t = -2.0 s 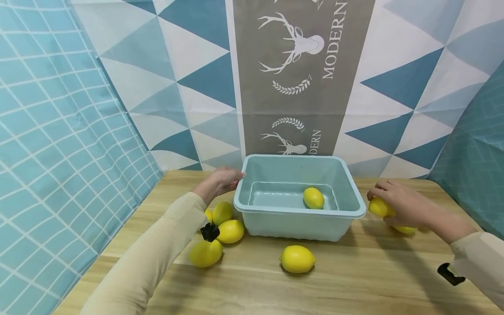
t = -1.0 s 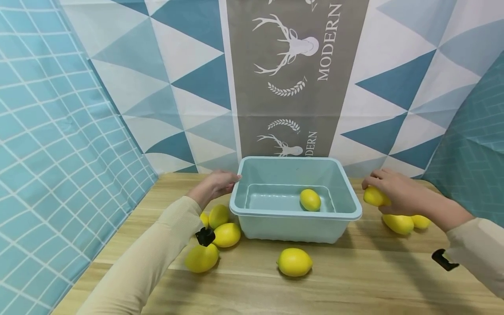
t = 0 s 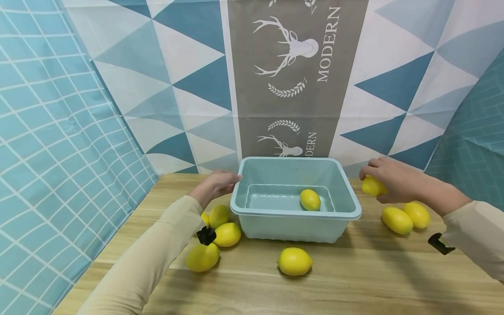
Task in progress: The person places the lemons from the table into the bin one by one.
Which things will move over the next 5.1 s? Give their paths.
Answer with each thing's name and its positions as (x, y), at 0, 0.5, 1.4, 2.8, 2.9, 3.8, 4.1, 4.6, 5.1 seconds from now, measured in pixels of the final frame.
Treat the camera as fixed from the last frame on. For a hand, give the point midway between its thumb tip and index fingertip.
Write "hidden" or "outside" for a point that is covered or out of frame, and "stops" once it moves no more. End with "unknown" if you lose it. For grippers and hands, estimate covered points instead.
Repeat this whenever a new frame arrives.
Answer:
yellow lemon: (373, 186) (375, 182) (364, 173) (338, 167) (336, 167) (318, 168) (313, 170) (308, 171) (310, 174)
right hand: (369, 192) (370, 189) (359, 179) (332, 174) (331, 174) (316, 176) (312, 176) (307, 176) (310, 179)

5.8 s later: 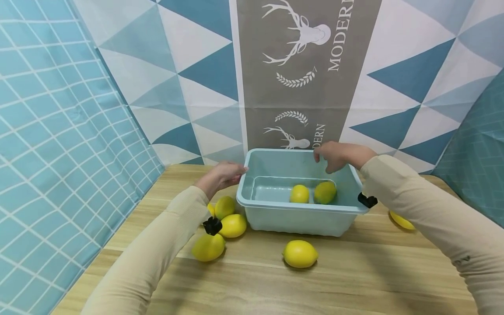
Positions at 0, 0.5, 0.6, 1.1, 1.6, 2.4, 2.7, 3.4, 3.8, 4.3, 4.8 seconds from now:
right hand: (319, 168) (326, 167) (329, 169) (340, 170) (358, 171) (386, 183) (391, 187) (399, 203) (401, 211) (396, 212) (388, 219)

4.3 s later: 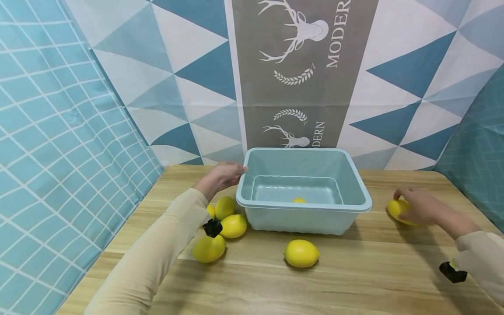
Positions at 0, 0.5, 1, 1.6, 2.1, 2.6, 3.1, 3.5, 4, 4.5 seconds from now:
yellow lemon: (402, 212) (395, 213) (393, 214) (390, 207) (390, 201) (390, 195) (386, 189) (387, 186) (386, 181) (383, 176)
right hand: (397, 210) (390, 216) (388, 218) (383, 212) (385, 207) (385, 201) (380, 195) (380, 193) (380, 187) (379, 183)

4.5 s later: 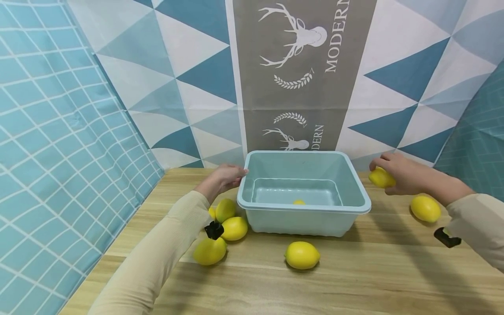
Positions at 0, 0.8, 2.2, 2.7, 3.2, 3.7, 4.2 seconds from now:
yellow lemon: (382, 178) (380, 171) (373, 164) (370, 162) (367, 158) (361, 156) (343, 155)
right hand: (377, 184) (374, 177) (367, 170) (365, 167) (362, 164) (356, 164) (340, 161)

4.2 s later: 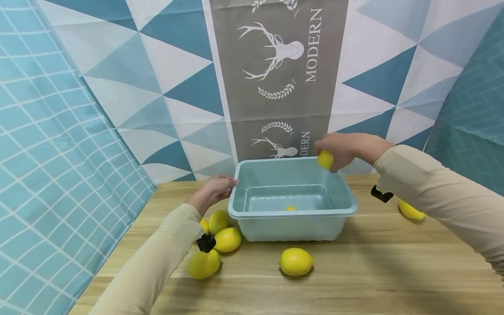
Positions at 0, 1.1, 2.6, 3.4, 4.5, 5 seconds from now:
yellow lemon: (326, 159) (310, 166) (313, 203) stops
right hand: (324, 165) (302, 169) (315, 169) (349, 175) (402, 197) unknown

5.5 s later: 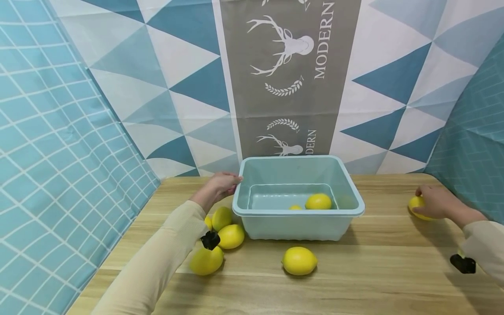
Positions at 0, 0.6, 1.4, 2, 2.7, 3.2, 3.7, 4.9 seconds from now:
yellow lemon: (419, 209) (418, 208) (415, 211) (411, 209) (401, 207) (396, 202) (392, 196) (387, 184)

